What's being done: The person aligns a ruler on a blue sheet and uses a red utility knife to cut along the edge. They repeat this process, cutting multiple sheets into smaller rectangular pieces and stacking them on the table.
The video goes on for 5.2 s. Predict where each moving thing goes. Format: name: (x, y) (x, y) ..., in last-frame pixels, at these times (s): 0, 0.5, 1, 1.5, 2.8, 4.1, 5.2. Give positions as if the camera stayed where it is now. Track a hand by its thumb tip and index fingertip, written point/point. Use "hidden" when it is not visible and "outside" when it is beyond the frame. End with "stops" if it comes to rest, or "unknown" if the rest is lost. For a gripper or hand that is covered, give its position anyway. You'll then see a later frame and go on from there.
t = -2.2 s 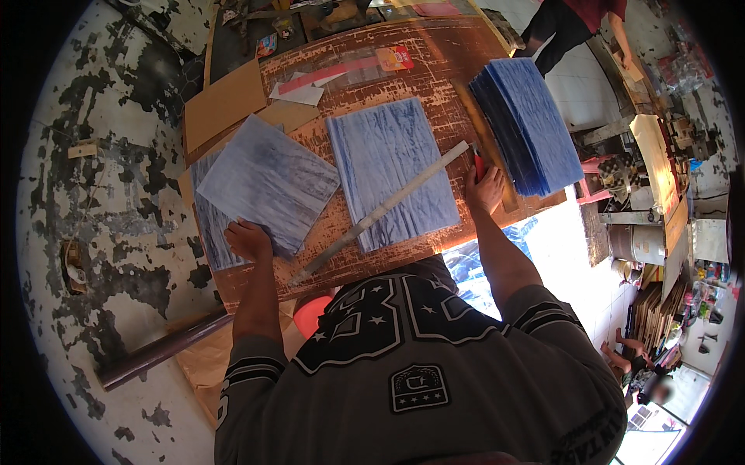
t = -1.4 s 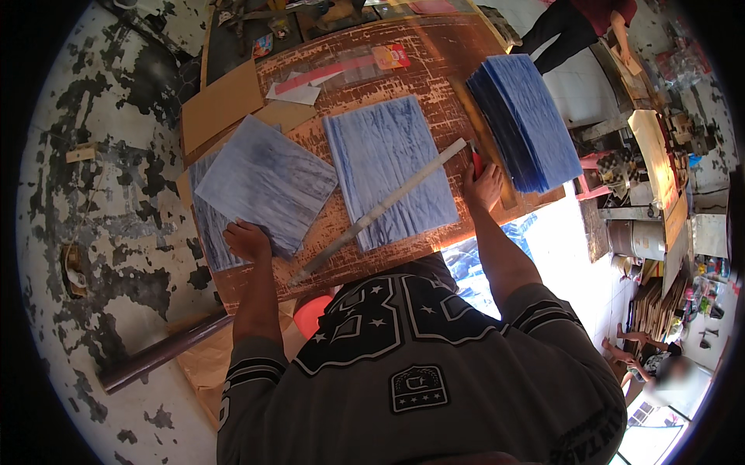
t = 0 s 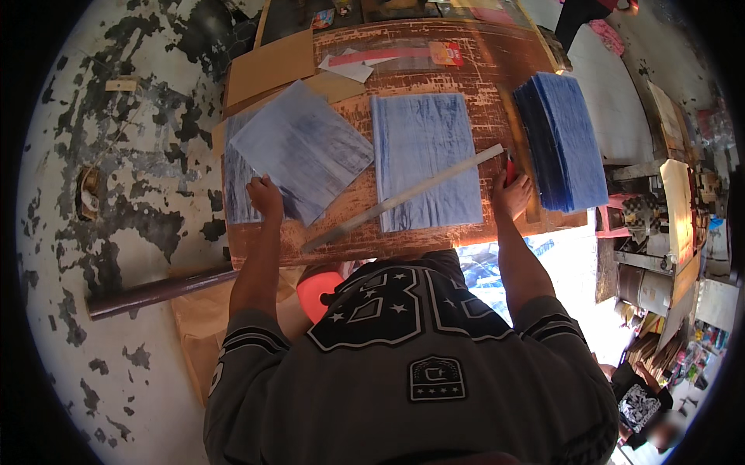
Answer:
square translucent blue plastic sheet: (302, 150) (306, 145) (291, 99) (355, 57) (366, 54) stops
long metal ruler: (402, 198) (402, 198) (402, 198) (402, 198) (424, 190) (412, 166) (377, 80)
red utility knife: (510, 171) (510, 171) (510, 171) (510, 171) (510, 174) (582, 129) (576, 134)
left hand: (266, 172)/(263, 180) (280, 164)/(279, 160) (255, 114)/(252, 106) (342, 71)/(348, 67) (414, 199)/(405, 190) (409, 185)/(401, 188) (368, 87)/(372, 76)
right hand: (506, 170)/(519, 177) (506, 171)/(519, 176) (505, 172)/(518, 178) (507, 178)/(519, 183) (499, 174)/(514, 176) (565, 130)/(574, 131) (569, 138)/(579, 137)

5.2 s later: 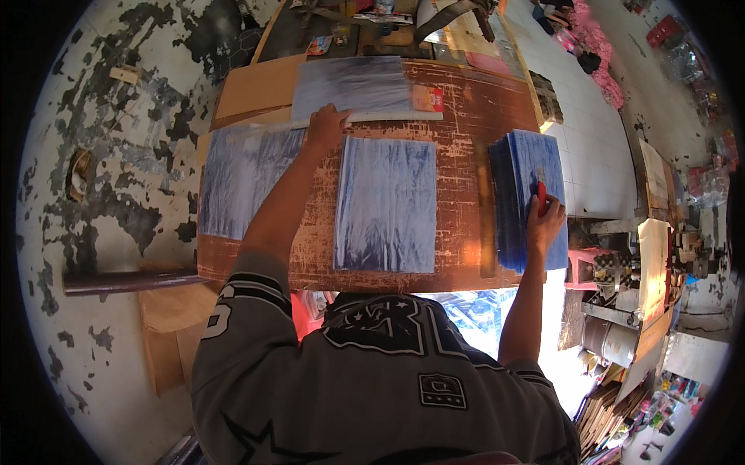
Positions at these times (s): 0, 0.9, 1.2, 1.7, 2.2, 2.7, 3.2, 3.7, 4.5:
red plastic stool: (305, 314) (305, 314) (305, 314) (305, 314) (305, 314) (285, 313) (310, 313) (357, 310) (377, 321)
left hand: (345, 123)/(351, 113) (318, 154)/(316, 136) (263, 243)/(257, 233) (288, 319)/(292, 317) (310, 316)/(293, 316) (322, 311)/(289, 306) (347, 314)/(313, 307) (394, 310)/(368, 295) (379, 302)/(365, 293)
right hand: (536, 197)/(547, 197) (533, 199)/(548, 195) (534, 195)/(547, 189) (551, 189)/(569, 184) (401, 325)/(396, 314) (434, 335)/(435, 326) (446, 336)/(448, 327) (465, 312)/(466, 304) (463, 303)/(465, 294)

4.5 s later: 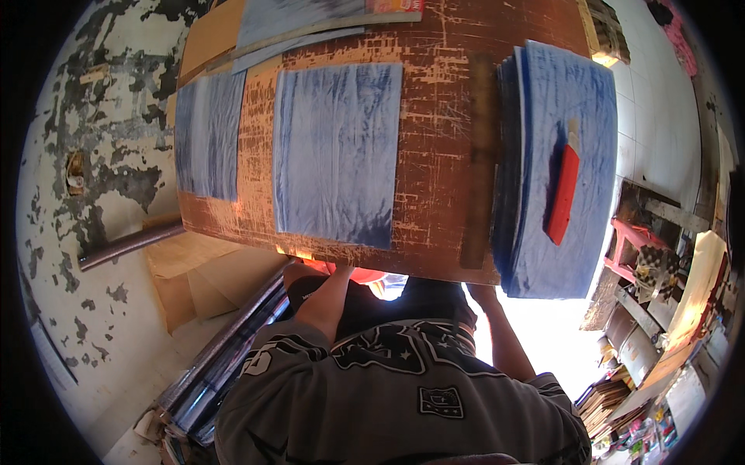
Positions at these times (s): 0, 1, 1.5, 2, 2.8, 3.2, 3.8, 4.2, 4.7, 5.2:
left hand: (371, 247)/(361, 233) (356, 267)/(370, 258) (302, 170)/(315, 153) (315, 155)/(324, 132) (308, 149)/(319, 133) (298, 134)/(304, 121) (297, 125)/(299, 105) (297, 124)/(302, 107) (300, 122)/(305, 108) (302, 122)/(308, 109)
right hand: (465, 268)/(471, 258) (374, 232)/(381, 219) (378, 218)/(385, 205) (379, 207)/(386, 194) (371, 207)/(377, 193) (347, 259)/(348, 247) (376, 243)/(374, 232) (368, 239)/(366, 233) (371, 234)/(372, 231) (374, 231)/(377, 228)

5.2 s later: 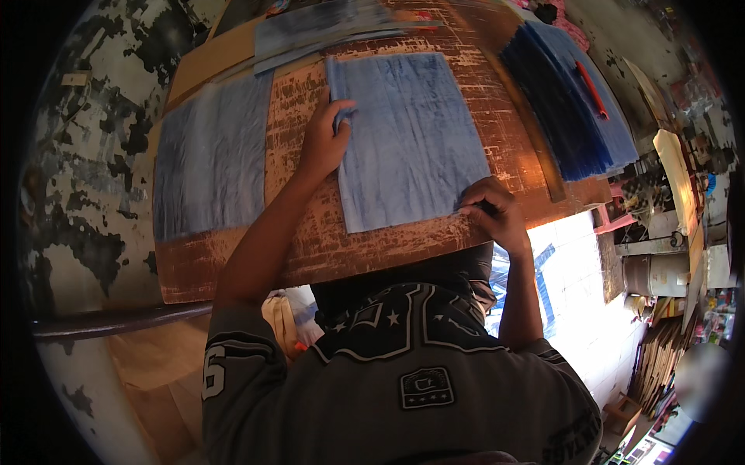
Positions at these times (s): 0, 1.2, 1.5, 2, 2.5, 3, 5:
right hand: (463, 211)/(467, 205) (468, 204)/(474, 201) (464, 210)/(470, 204) (461, 219)/(464, 211) (464, 223)/(466, 214) (473, 221)/(474, 211) (493, 181)/(496, 176)

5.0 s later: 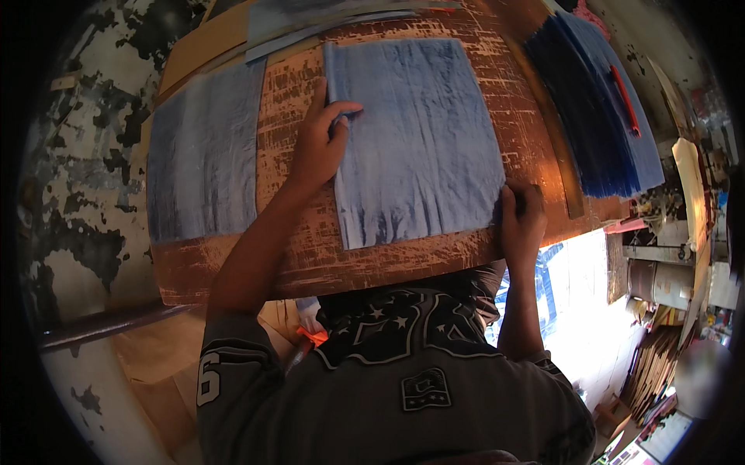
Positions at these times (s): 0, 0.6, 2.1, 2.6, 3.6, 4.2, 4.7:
folded blue plastic sheeting: (414, 139) (414, 139) (412, 145) (390, 157) (371, 157) (379, 159) (403, 160)
left hand: (347, 119)/(360, 108) (348, 119)/(361, 108) (340, 115)/(351, 102) (334, 132)/(340, 104) (348, 291)/(349, 255) (315, 266)/(316, 237) (291, 201)/(292, 181)
right hand: (508, 191)/(513, 184) (508, 191)/(510, 183) (495, 206)/(499, 204) (459, 242)/(459, 230) (470, 83)/(474, 67) (503, 106)/(507, 95) (526, 183)/(530, 169)

